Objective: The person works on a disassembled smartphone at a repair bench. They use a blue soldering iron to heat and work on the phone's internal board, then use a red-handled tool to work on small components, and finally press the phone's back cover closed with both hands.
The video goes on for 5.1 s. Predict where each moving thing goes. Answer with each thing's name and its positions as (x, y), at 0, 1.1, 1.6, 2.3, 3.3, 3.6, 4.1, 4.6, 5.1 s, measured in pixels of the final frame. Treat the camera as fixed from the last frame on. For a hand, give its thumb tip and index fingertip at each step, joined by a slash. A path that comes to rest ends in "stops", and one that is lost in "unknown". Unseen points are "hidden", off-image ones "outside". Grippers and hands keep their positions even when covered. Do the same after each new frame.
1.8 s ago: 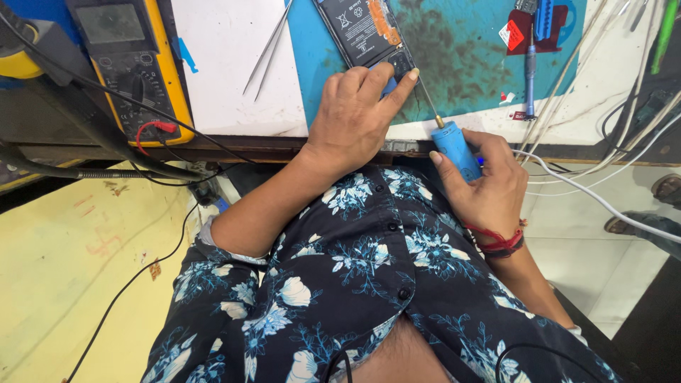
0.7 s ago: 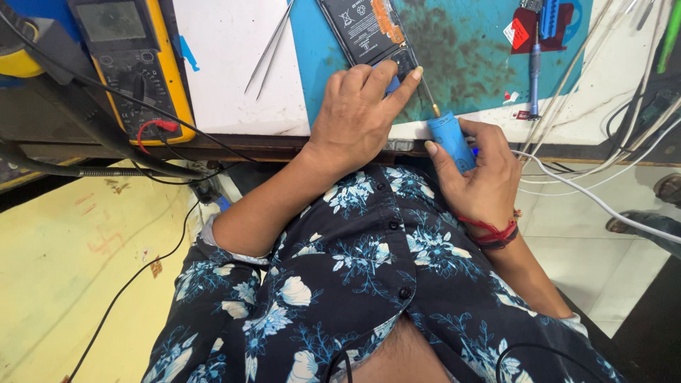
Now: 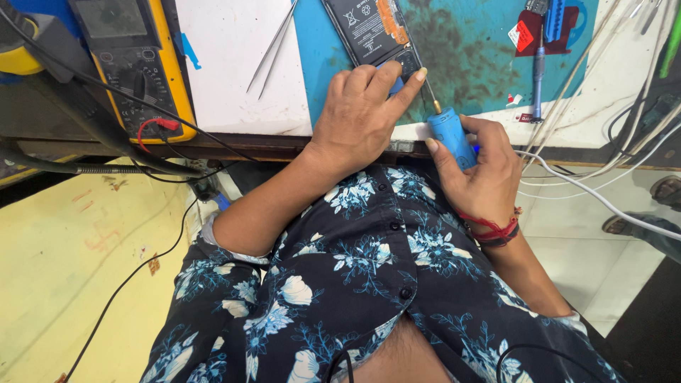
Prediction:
blue soldering iron: (450, 132) (449, 131) (446, 127) (447, 126) (449, 126) (448, 126) (446, 122) stops
left hand: (392, 106)/(422, 71) (392, 108)/(421, 71) (393, 108)/(421, 71) (391, 108)/(421, 72) (402, 103)/(408, 44) stops
right hand: (431, 143)/(462, 120) (430, 143)/(461, 122) (428, 138)/(458, 116) (428, 137)/(460, 115) (430, 139)/(461, 116) (429, 138)/(461, 115) (427, 133)/(458, 110) stops

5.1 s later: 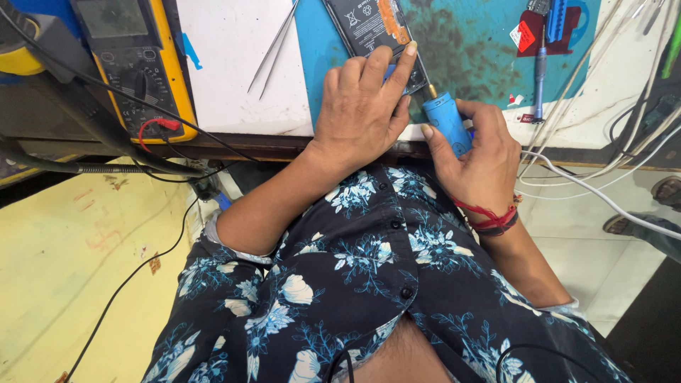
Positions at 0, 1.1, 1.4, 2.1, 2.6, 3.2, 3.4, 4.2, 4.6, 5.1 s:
blue soldering iron: (446, 117) (446, 116) (445, 112) (446, 109) (447, 107) (448, 102) (453, 98) (452, 91) (458, 84) (460, 81)
left hand: (404, 103)/(411, 45) (404, 101)/(411, 45) (406, 102)/(412, 45) (406, 102)/(414, 46) (404, 104)/(413, 46) (406, 101)/(410, 46) (405, 101)/(410, 46) (408, 100)/(414, 45) (409, 100)/(415, 45) (413, 102)/(379, 1)
right hand: (426, 128)/(457, 106) (428, 127)/(459, 105) (427, 124)/(457, 103) (428, 120)/(459, 99) (430, 118)/(457, 97) (430, 113)/(461, 93) (435, 111)/(461, 88) (436, 105)/(464, 84) (439, 102)/(471, 77) (443, 96)/(476, 75)

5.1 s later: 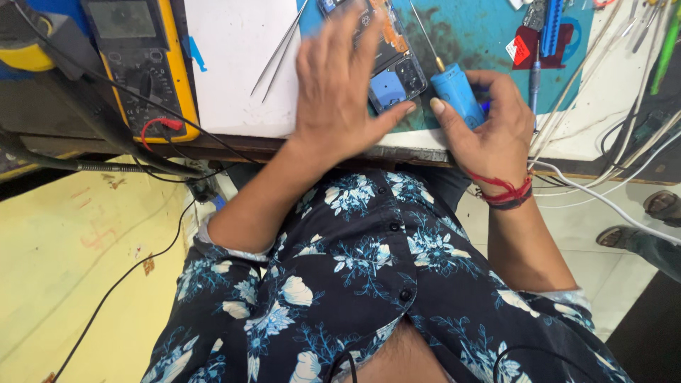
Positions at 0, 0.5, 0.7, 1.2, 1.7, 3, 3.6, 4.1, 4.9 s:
blue soldering iron: (454, 89) (436, 89) (436, 89) (437, 94) (435, 86) (433, 82) (432, 82) (436, 86) (441, 87)
opened smartphone with exposed battery: (373, 40) (368, 54) (370, 55) (370, 55) (370, 55) (370, 56) (373, 57) (374, 58) (381, 60)
left hand: (409, 109)/(377, 13) (401, 126)/(378, 3) (400, 124)/(384, 10) (402, 124)/(387, 10) (402, 125)/(388, 12) (399, 134)/(389, 16) (387, 137)/(361, 8) (380, 143)/(345, 23) (359, 135)/(367, 7)
right hand: (437, 104)/(469, 84) (417, 103)/(447, 78) (416, 103)/(447, 75) (417, 106)/(447, 82) (417, 99)/(448, 72) (415, 97)/(444, 70) (415, 99)/(444, 70) (418, 100)/(448, 73) (423, 103)/(454, 76)

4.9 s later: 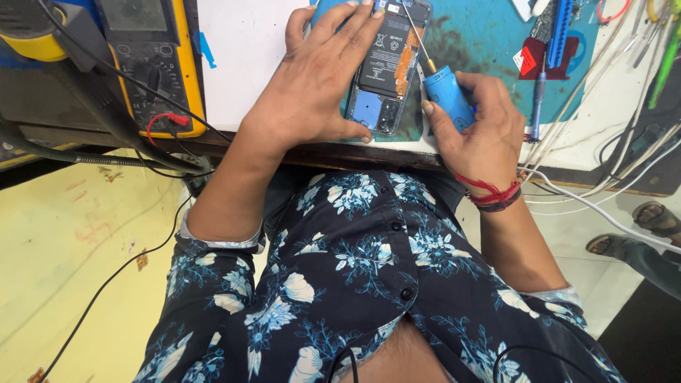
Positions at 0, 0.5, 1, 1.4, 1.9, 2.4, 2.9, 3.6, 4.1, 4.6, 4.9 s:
blue soldering iron: (446, 91) (448, 88) (447, 87) (448, 87) (448, 83) (447, 77) (450, 80) (458, 84) stops
left hand: (363, 137)/(377, 10) (355, 133)/(383, 16) (354, 131)/(388, 28) (352, 131)/(388, 30) (354, 129)/(392, 29) (351, 129)/(391, 29) (350, 126)/(393, 32) (341, 121)/(398, 36) (339, 119)/(398, 41) stops
right hand: (428, 107)/(459, 80) (429, 101)/(461, 77) (428, 100)/(459, 74) (428, 98)/(461, 79) (431, 96)/(460, 75) (430, 91)/(461, 69) (435, 96)/(463, 71) (442, 98)/(470, 77) (445, 101)/(469, 80) stops

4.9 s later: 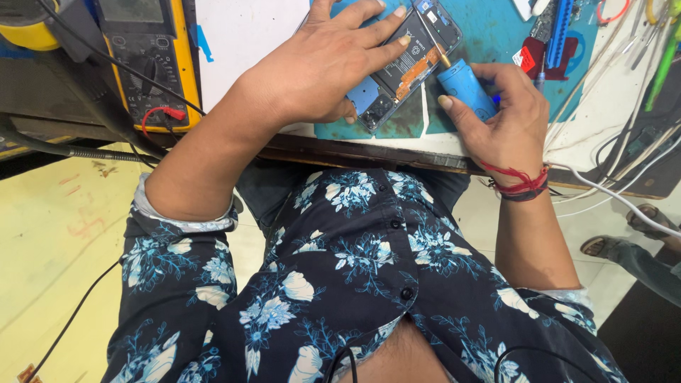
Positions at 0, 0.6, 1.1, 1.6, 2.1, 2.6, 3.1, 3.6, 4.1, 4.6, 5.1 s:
blue soldering iron: (463, 86) (462, 86) (461, 88) (460, 90) (459, 93) (455, 97) (453, 98) (448, 102) (447, 103) (445, 105) (442, 106)
left hand: (343, 117)/(404, 38) (344, 117)/(403, 40) (342, 117)/(399, 46) (344, 118)/(395, 49) (347, 119)/(387, 67) (349, 119)/(387, 68) (349, 120)/(387, 67) (350, 118)/(386, 70) (352, 120)/(361, 95) stops
right hand: (447, 104)/(475, 79) (448, 105)/(474, 80) (445, 105)/(473, 79) (441, 105)/(470, 81) (441, 109)/(469, 82) (439, 113)/(465, 87) (437, 117)/(462, 86) (433, 120)/(457, 88) (432, 121)/(456, 90) (431, 123)/(453, 89) (428, 126)/(451, 92)

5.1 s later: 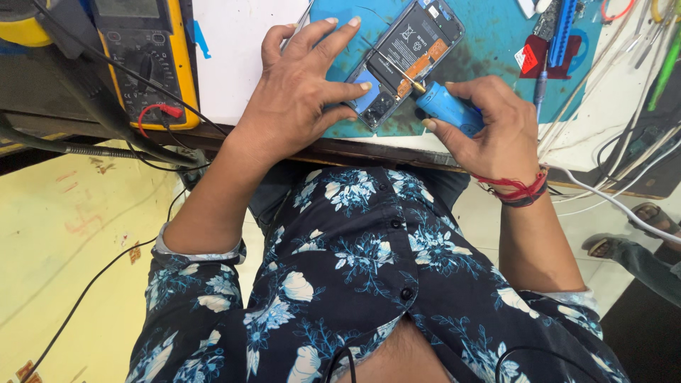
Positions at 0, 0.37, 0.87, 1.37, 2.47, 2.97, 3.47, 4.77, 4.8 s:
blue soldering iron: (443, 104) (442, 107) (441, 109) (440, 106) (431, 120) (416, 141) (415, 152) (413, 166) (413, 166)
left hand: (353, 118)/(359, 95) (353, 118)/(360, 93) (354, 116)/(361, 93) (350, 117)/(360, 92) (356, 117)/(344, 63) (356, 118)/(344, 49) (351, 118)/(343, 57) (347, 117)/(346, 71) (347, 117)/(346, 71)
right hand: (428, 124)/(452, 90) (428, 126)/(449, 92) (428, 131)/(446, 95) (425, 126)/(448, 92) (418, 137)/(436, 105) (403, 160)/(419, 127) (403, 167)/(420, 139) (404, 180)/(421, 153) (404, 180)/(421, 153)

